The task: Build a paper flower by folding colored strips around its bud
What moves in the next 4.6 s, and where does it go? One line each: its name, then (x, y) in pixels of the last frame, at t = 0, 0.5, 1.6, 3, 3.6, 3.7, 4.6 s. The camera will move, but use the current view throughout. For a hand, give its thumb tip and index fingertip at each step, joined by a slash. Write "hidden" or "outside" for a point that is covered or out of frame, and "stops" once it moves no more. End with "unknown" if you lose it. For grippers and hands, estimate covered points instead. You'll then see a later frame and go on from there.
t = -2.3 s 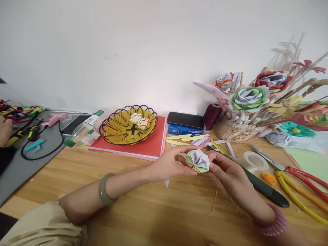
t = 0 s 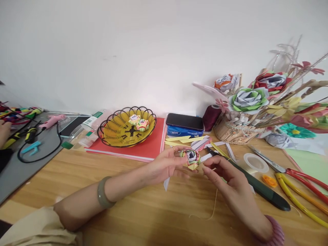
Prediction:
multicolored folded paper flower bud: (191, 159) (191, 162) (190, 165) (196, 169) (190, 166) (191, 167) (190, 171)
left hand: (190, 159)/(192, 149) (190, 166)/(198, 150) (199, 181)/(200, 155) (198, 174)/(199, 156) (199, 183)/(199, 156) (200, 187)/(199, 156) (195, 182)/(201, 161)
right hand: (204, 167)/(204, 168) (203, 172)/(202, 168) (200, 172)/(198, 169) (211, 165)/(209, 168) (199, 174)/(199, 179) (201, 176)/(199, 180) (197, 169)/(198, 177)

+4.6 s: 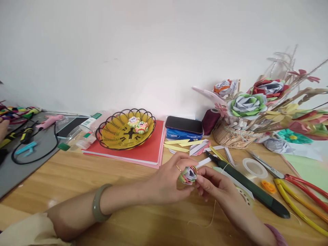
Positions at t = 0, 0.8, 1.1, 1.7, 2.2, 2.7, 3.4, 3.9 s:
multicolored folded paper flower bud: (188, 176) (189, 183) (190, 185) (191, 186) (192, 187) (192, 188) (193, 188) (194, 192)
left hand: (194, 187)/(200, 165) (199, 204)/(195, 174) (201, 205)/(198, 174) (203, 212)/(200, 177) (203, 211)/(201, 175) (203, 211)/(199, 175) (207, 212)/(202, 176) (196, 178)/(204, 181)
right hand: (195, 174)/(196, 183) (201, 171)/(200, 180) (204, 178)/(200, 175) (205, 178)/(200, 173) (203, 176)/(201, 172) (203, 177)/(201, 173) (204, 179)/(197, 172) (205, 181)/(197, 180)

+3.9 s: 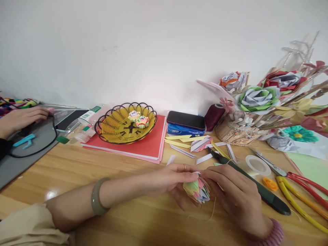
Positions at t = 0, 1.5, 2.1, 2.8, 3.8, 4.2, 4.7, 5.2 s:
multicolored folded paper flower bud: (196, 188) (193, 168) (191, 168) (191, 169) (192, 170) (192, 171) stops
left hand: (199, 175)/(206, 177) (198, 172)/(203, 161) (195, 171)/(200, 161) (197, 172)/(200, 161) (198, 175)/(201, 165) (196, 170)/(200, 167) (198, 175)/(203, 172) (197, 173)/(201, 170)
right hand: (207, 177)/(199, 176) (200, 173)/(200, 172) (199, 173)/(196, 173) (198, 172)/(196, 177) (197, 174)/(196, 178) (197, 175)/(198, 181) (194, 177)/(199, 181) (198, 178)/(199, 181)

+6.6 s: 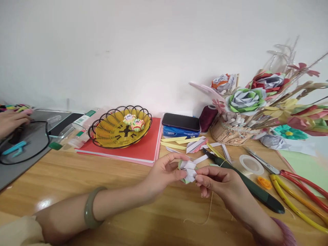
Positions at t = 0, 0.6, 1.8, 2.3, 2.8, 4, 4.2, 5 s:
left hand: (190, 173)/(189, 161) (188, 172)/(188, 151) (188, 182)/(190, 156) (188, 171)/(191, 151) (192, 184)/(190, 161) (192, 175)/(194, 155) (192, 172)/(192, 154) (190, 174)/(188, 159)
right hand: (193, 178)/(194, 181) (200, 169)/(199, 165) (204, 166)/(200, 165) (207, 168)/(206, 168) (195, 173)/(195, 170) (197, 171)/(194, 176) (197, 170)/(191, 173) (195, 169)/(190, 172)

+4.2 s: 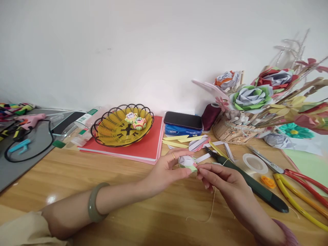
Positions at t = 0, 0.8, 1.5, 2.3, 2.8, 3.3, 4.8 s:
left hand: (195, 171)/(195, 153) (193, 173)/(191, 158) (193, 175)/(191, 160) (190, 176)/(191, 161) (187, 175)/(189, 161) (189, 175)/(189, 161) (193, 180)/(191, 163)
right hand: (200, 169)/(194, 172) (198, 168)/(193, 171) (195, 170)/(194, 177) (195, 171)/(191, 175) (193, 174)/(190, 175) (196, 172)/(191, 176) (194, 177)/(194, 181)

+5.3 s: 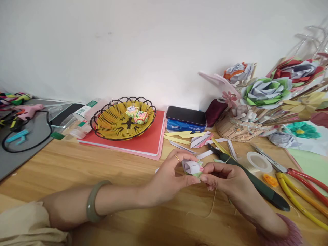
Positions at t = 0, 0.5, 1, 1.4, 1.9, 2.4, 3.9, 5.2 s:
left hand: (202, 179)/(198, 162) (198, 175)/(194, 158) (198, 176)/(194, 159) (198, 177)/(194, 160) (200, 178)/(194, 161) (199, 179)/(194, 161) (195, 160)/(196, 156) (198, 168)/(190, 155)
right hand: (198, 175)/(200, 179) (199, 172)/(195, 174) (202, 171)/(195, 171) (203, 173)/(197, 176) (199, 172)/(198, 177) (199, 173)/(198, 178) (202, 174)/(204, 182) (203, 173)/(202, 178)

